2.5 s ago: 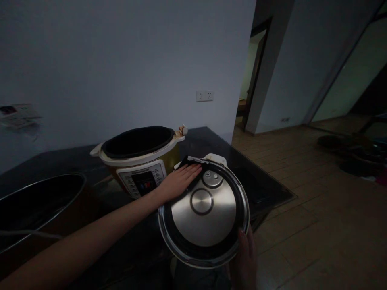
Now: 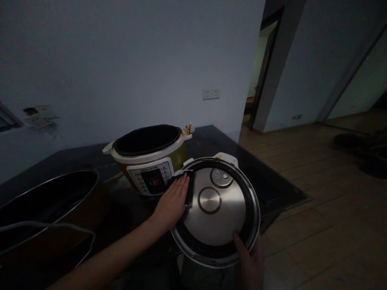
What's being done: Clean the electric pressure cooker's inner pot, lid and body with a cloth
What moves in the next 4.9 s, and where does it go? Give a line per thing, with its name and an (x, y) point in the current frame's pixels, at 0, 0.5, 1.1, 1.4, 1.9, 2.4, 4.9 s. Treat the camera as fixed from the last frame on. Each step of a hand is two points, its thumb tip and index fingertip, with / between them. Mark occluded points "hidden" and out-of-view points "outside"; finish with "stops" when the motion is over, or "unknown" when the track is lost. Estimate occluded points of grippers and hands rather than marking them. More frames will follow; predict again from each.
black cleaning cloth: (183, 188) (193, 175) (201, 169) (206, 172) (189, 177) (176, 198) (230, 184)
left hand: (179, 200)/(190, 178) (193, 186)/(204, 167) (197, 179)/(214, 169) (205, 181)/(221, 170) (186, 185)/(199, 170) (175, 219)/(183, 192) (230, 173)/(234, 169)
right hand: (236, 229)/(248, 217) (235, 232)/(248, 217) (235, 233)/(247, 220) (233, 234)/(248, 220) (236, 229)/(246, 215) (239, 230)/(246, 217) (245, 238)/(247, 223)

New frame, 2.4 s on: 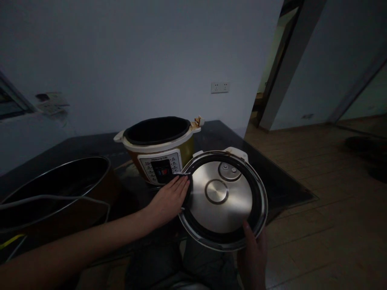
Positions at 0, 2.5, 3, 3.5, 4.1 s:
black cleaning cloth: (183, 188) (239, 178) (196, 191) (194, 212) (194, 214)
left hand: (182, 208)/(190, 183) (240, 167)/(244, 164) (183, 179)/(195, 173) (190, 205)/(194, 194) (186, 204)/(192, 196)
right hand: (244, 222)/(251, 211) (250, 231)/(251, 217) (250, 225)/(252, 210) (243, 228)/(247, 213) (249, 223)/(254, 206)

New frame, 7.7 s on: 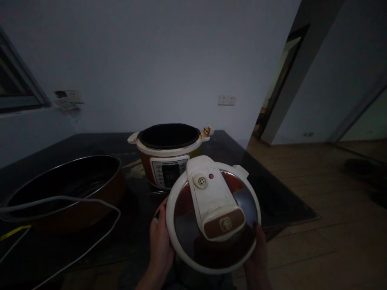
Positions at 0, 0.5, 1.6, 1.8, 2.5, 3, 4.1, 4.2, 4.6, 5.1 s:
pressure cooker lid: (213, 215) (209, 205) (210, 203) (210, 204) (208, 204) stops
black cleaning cloth: (158, 214) (154, 209) (171, 182) (172, 179) (176, 198) (184, 159) (181, 189) (182, 191) (191, 196) (204, 199)
left hand: (166, 203)/(170, 200) (160, 198)/(166, 194) (175, 186)/(174, 167) (176, 179)/(175, 163) (184, 212)/(181, 187) (187, 162)/(195, 150) (190, 205)/(189, 179) (189, 208)/(190, 182) (194, 212)/(208, 187) (212, 215)/(219, 184)
right hand: (253, 222)/(241, 219) (244, 210)/(238, 206) (243, 205)/(235, 198) (244, 206)/(235, 196) (242, 207)/(238, 204) (241, 206)/(237, 200) (241, 206)/(236, 201) (242, 206)/(236, 201) (241, 206)/(235, 198) (241, 206)/(235, 196)

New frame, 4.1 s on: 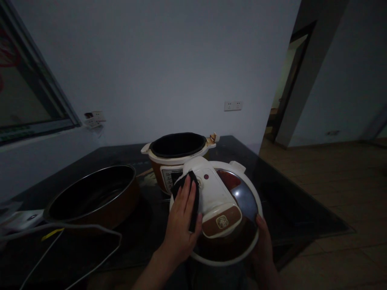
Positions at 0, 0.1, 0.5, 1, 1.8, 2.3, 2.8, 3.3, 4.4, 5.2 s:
black cleaning cloth: (188, 195) (189, 197) (198, 202) (210, 205) (198, 218) (169, 195) (214, 177) (208, 207) (174, 234) (172, 218)
left hand: (198, 211)/(195, 185) (197, 214)/(197, 189) (202, 218)/(214, 193) (220, 221)/(225, 190) (197, 232)/(211, 206) (168, 200)/(172, 183) (220, 191)/(225, 178) (205, 222)/(222, 201) (182, 240)/(168, 220) (180, 225)/(167, 206)

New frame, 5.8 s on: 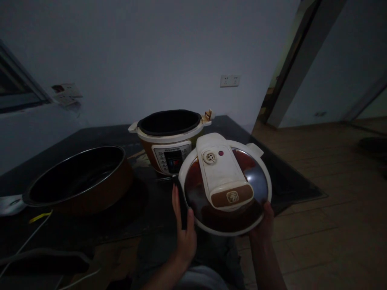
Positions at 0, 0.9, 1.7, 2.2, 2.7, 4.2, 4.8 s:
black cleaning cloth: (182, 201) (191, 182) (195, 180) (202, 194) (207, 203) (202, 189) (202, 187)
left hand: (187, 207)/(175, 189) (195, 186)/(188, 173) (200, 185)/(195, 172) (211, 204)/(205, 186) (214, 216)/(216, 194) (208, 200)/(206, 183) (207, 193)/(208, 179)
right hand: (262, 199)/(252, 193) (261, 189)/(257, 183) stops

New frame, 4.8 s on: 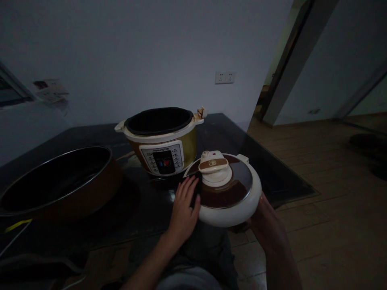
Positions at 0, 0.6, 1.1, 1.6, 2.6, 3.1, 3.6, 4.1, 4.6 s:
black cleaning cloth: (193, 188) (195, 208) (191, 194) (226, 206) (195, 215) (244, 205) (254, 176) (242, 169) (226, 153)
left hand: (198, 195)/(200, 180) (204, 224)/(203, 201) (194, 202)/(195, 186) (242, 226)/(246, 199) (198, 230)/(206, 212) (248, 235)/(263, 217) (271, 197)/(263, 189) (252, 168)/(254, 171) (236, 160)/(232, 159)
right hand: (257, 195)/(252, 184) (257, 195)/(254, 184) (257, 195)/(254, 184) (257, 199)/(253, 187) (257, 198)/(253, 182) (271, 201)/(250, 191) unknown

